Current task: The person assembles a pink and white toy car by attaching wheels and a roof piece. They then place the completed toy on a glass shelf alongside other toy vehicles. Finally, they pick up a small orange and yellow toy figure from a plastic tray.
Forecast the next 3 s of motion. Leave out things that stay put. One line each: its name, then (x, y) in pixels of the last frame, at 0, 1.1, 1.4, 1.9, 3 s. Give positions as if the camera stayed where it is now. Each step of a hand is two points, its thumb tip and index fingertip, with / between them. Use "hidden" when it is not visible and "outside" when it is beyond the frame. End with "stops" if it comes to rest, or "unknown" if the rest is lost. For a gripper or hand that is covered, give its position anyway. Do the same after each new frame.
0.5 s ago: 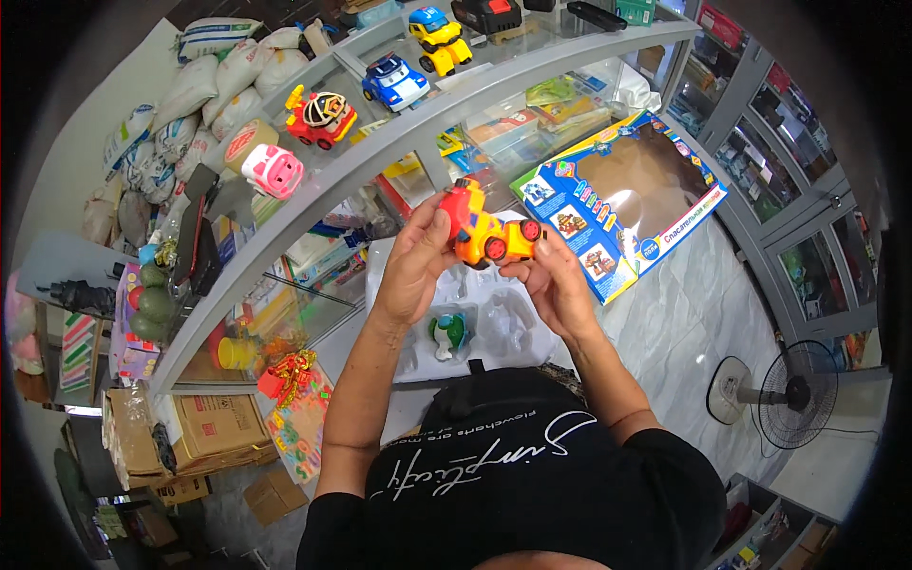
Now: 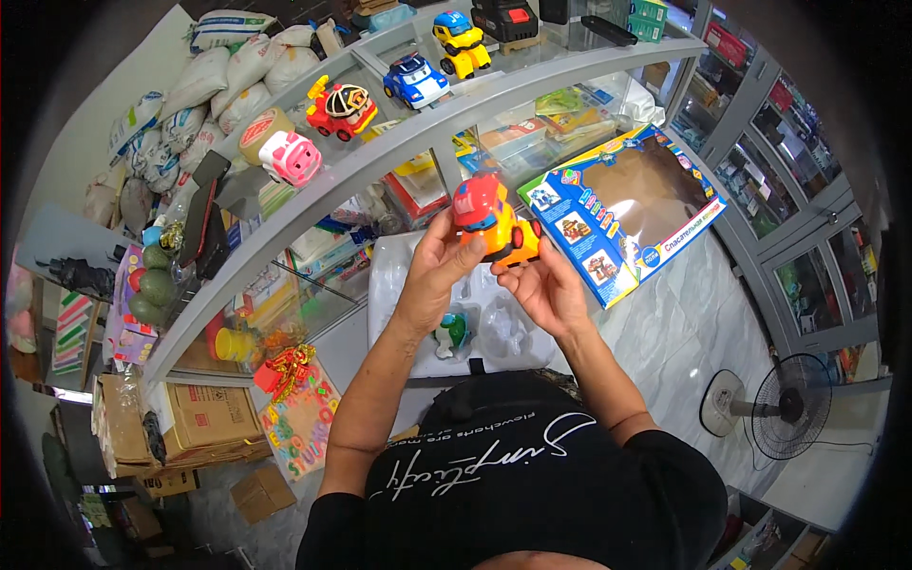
orange and yellow toy truck with red top: (494, 224) (484, 243) (473, 232) stops
left hand: (483, 240)/(481, 200) (473, 252)/(471, 210) (457, 235)/(460, 208) (452, 228)/(459, 209) (465, 238)/(470, 226)
right hand: (549, 237)/(510, 226) (537, 228)/(495, 265) (524, 241)/(498, 237) (505, 250)/(495, 229) (499, 259)/(485, 234)

